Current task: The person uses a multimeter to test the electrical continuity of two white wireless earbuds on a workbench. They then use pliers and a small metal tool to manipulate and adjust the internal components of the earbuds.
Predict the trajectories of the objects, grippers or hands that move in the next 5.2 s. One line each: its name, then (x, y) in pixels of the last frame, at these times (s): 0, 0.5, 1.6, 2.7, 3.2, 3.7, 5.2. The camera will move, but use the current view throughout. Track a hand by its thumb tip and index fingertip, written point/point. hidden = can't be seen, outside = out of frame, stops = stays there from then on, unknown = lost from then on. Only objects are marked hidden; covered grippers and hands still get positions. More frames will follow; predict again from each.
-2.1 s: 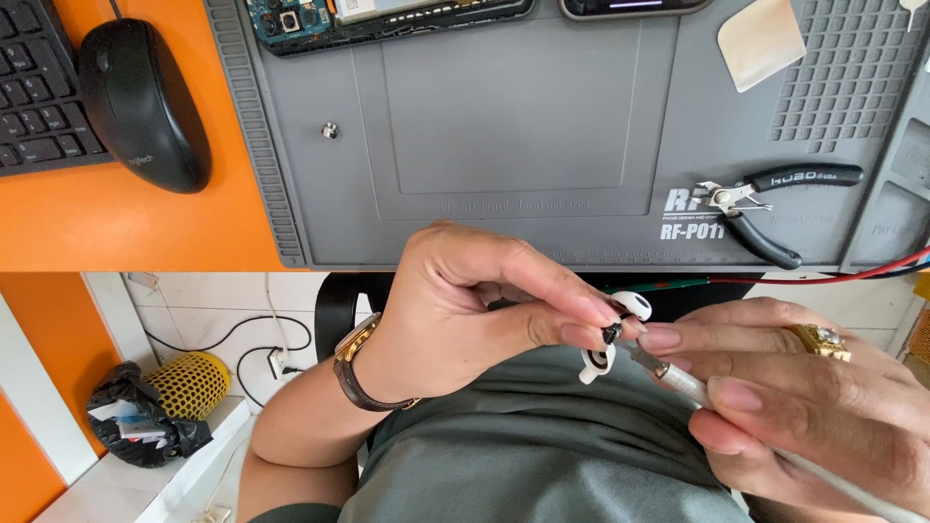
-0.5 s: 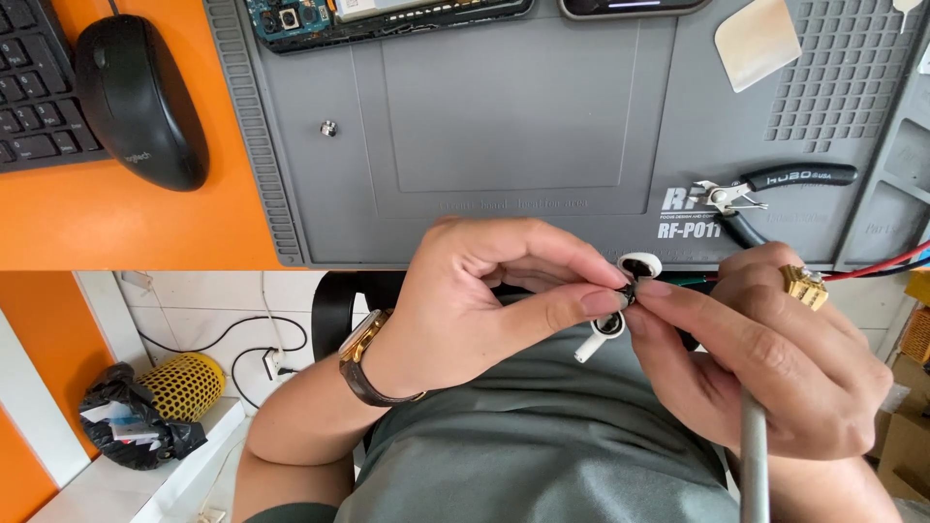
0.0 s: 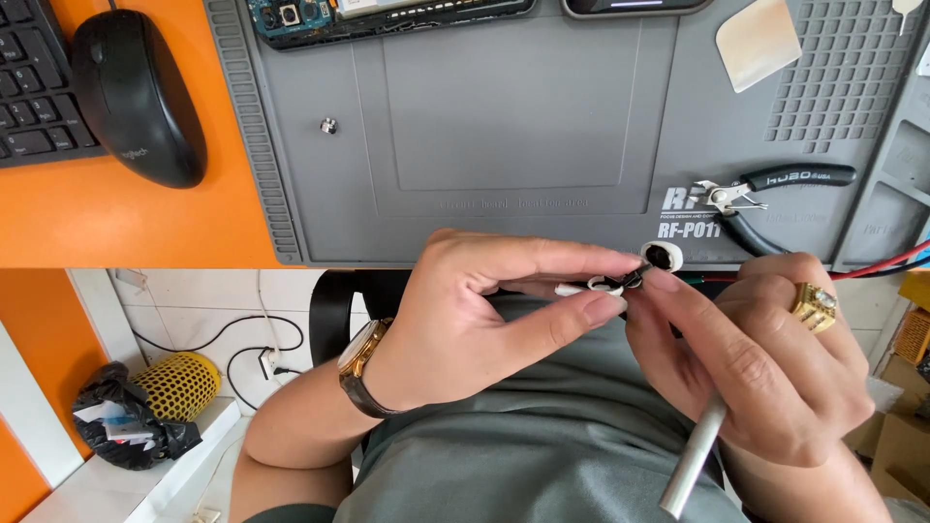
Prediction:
opened white wireless earbud: (625, 278) (626, 282) (641, 282) (667, 275) (674, 277) (671, 289) (673, 279)
silver precision craft knife: (712, 418) (698, 424) (702, 414) (740, 421) (750, 429) (805, 407) (719, 365)
small silver button battery: hidden hidden (637, 308) (649, 305) (657, 304) (664, 323) hidden
left hand: (610, 309)/(630, 264) (592, 295)/(611, 289) (612, 299)/(629, 302) (626, 298)/(638, 283) (628, 292)/(637, 290) (628, 341)/(639, 302) (633, 298)/(631, 297)
right hand: (647, 290)/(664, 281) (638, 308)/(652, 302) (627, 329)/(669, 314) (650, 316)/(676, 308) (659, 304)/(684, 307) (675, 332)/(706, 308) (674, 327)/(727, 340)

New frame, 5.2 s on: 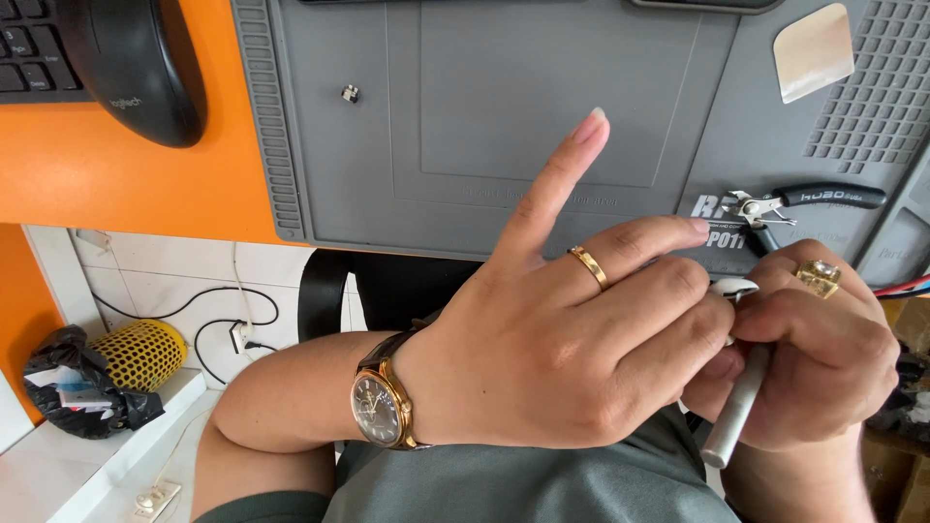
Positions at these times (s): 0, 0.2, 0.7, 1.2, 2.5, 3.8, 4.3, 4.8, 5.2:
opened white wireless earbud: (729, 291) (744, 301) (713, 303) (645, 253) (646, 286) (547, 147) stops
silver precision craft knife: (750, 378) (768, 386) (836, 385) (929, 350) (890, 325) (791, 357) (841, 484) hidden hidden
small silver button battery: hidden (737, 349) (775, 350) (861, 357) (824, 337) (691, 394) (687, 412) (677, 430) (675, 428)
left hand: (709, 311)/(691, 307) (703, 324)/(698, 313) (679, 336)/(703, 310) (645, 279)/(655, 264) (645, 332)/(646, 291) (694, 338)/(703, 360) (672, 405)/(711, 390) (668, 426)/(707, 415) (667, 414)/(712, 414)
right hand: (709, 337)/(754, 353) (714, 353)/(766, 362) (793, 348)/(798, 324) (895, 355)/(841, 330) (850, 336)/(809, 317) (713, 386)/(693, 363) (682, 417)/(758, 410) (691, 424)/(700, 441) (689, 413)/(694, 439)

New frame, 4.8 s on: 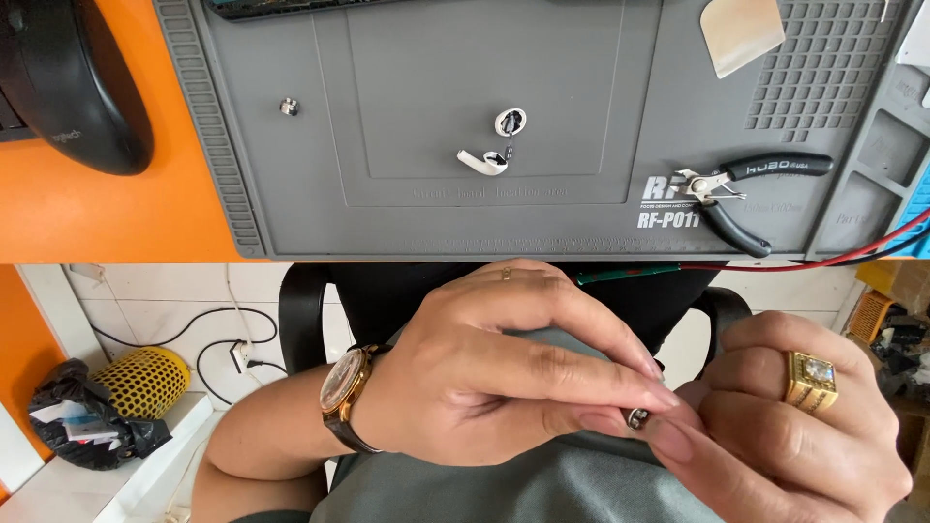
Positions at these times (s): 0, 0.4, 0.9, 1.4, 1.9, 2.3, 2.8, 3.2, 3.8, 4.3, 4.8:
silver precision craft knife: hidden hidden hidden hidden hidden hidden (698, 502) (854, 316) (860, 225) (846, 224) (827, 212)
small silver button battery: (636, 418) (637, 416) (641, 427) (641, 423) (652, 433) (659, 458) (617, 380) (640, 302) (671, 193) (695, 109) (679, 146)
left hand: (617, 417)/(655, 402) (617, 404)/(660, 400) (624, 418)/(663, 417) (616, 419)/(662, 409) (632, 431)/(662, 424) (637, 445)/(683, 442) (621, 399)/(644, 366) (655, 130)/(655, 136) (736, 56)/outside (690, 209)/(687, 134) (703, 254)/(685, 146)
right hand: (655, 410)/(664, 428) (655, 400)/(659, 425) (661, 411)/(661, 446) (660, 409)/(653, 439) (658, 424)/(667, 444) (672, 454)/(682, 458) (642, 372)/(643, 391) outside/(838, 287) (829, 213)/(836, 218) (786, 219)/(807, 189) (770, 208)/(790, 177)

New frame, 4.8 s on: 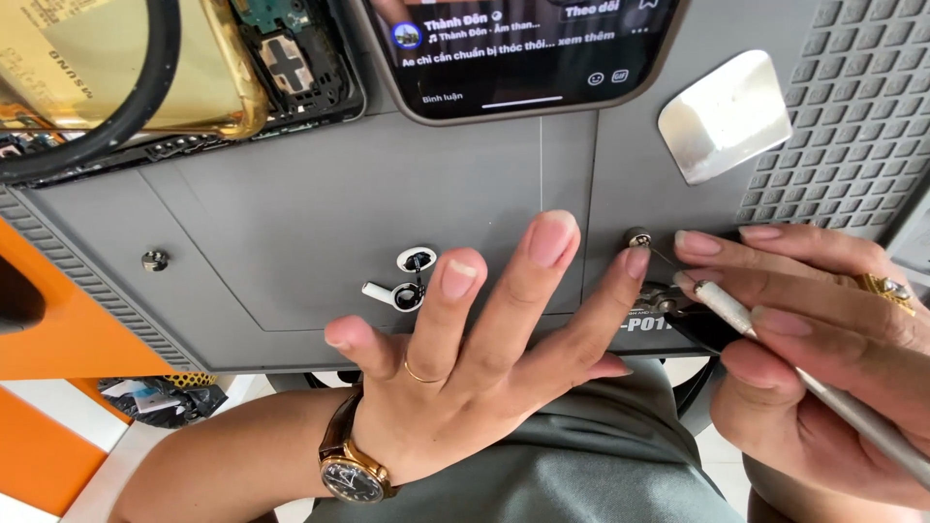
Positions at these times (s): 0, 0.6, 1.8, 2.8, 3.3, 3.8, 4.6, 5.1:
silver precision craft knife: (814, 382) (805, 377) (802, 384) (806, 376) (828, 363) (805, 378) stops
left hand: (665, 373)/(638, 258) (670, 366)/(642, 254) (606, 237)/(641, 250) (608, 233)/(642, 251) (588, 201)/(642, 251) (580, 189)/(638, 253) (591, 201)/(638, 249) (589, 200)/(636, 250)
right hand: (745, 345)/(771, 324) (741, 343)/(772, 324) (741, 344)/(772, 322) (740, 332)/(774, 318) (792, 362)/(814, 322) (752, 341)/(778, 322) (749, 340)/(776, 323) (742, 339)/(773, 319)

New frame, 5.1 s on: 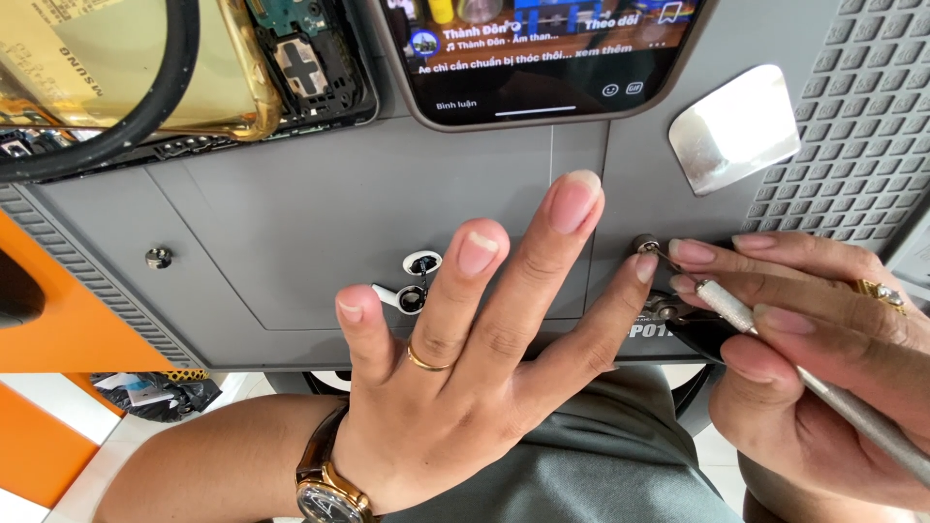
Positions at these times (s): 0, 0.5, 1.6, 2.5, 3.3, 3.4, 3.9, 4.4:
silver precision craft knife: (811, 382) (793, 393) (783, 399) (799, 394) (788, 374) (787, 371) (780, 358) (758, 368)
left hand: (597, 199)/(648, 250) (593, 196)/(644, 248) (631, 306)/(639, 253) (607, 236)/(644, 242) (633, 312)/(651, 246) (607, 274)/(653, 247) (633, 268)/(645, 232) (632, 268)/(640, 223)
right hand: (750, 342)/(784, 323) (729, 349)/(759, 329) (726, 354)/(744, 323) (741, 345)/(771, 323) unknown

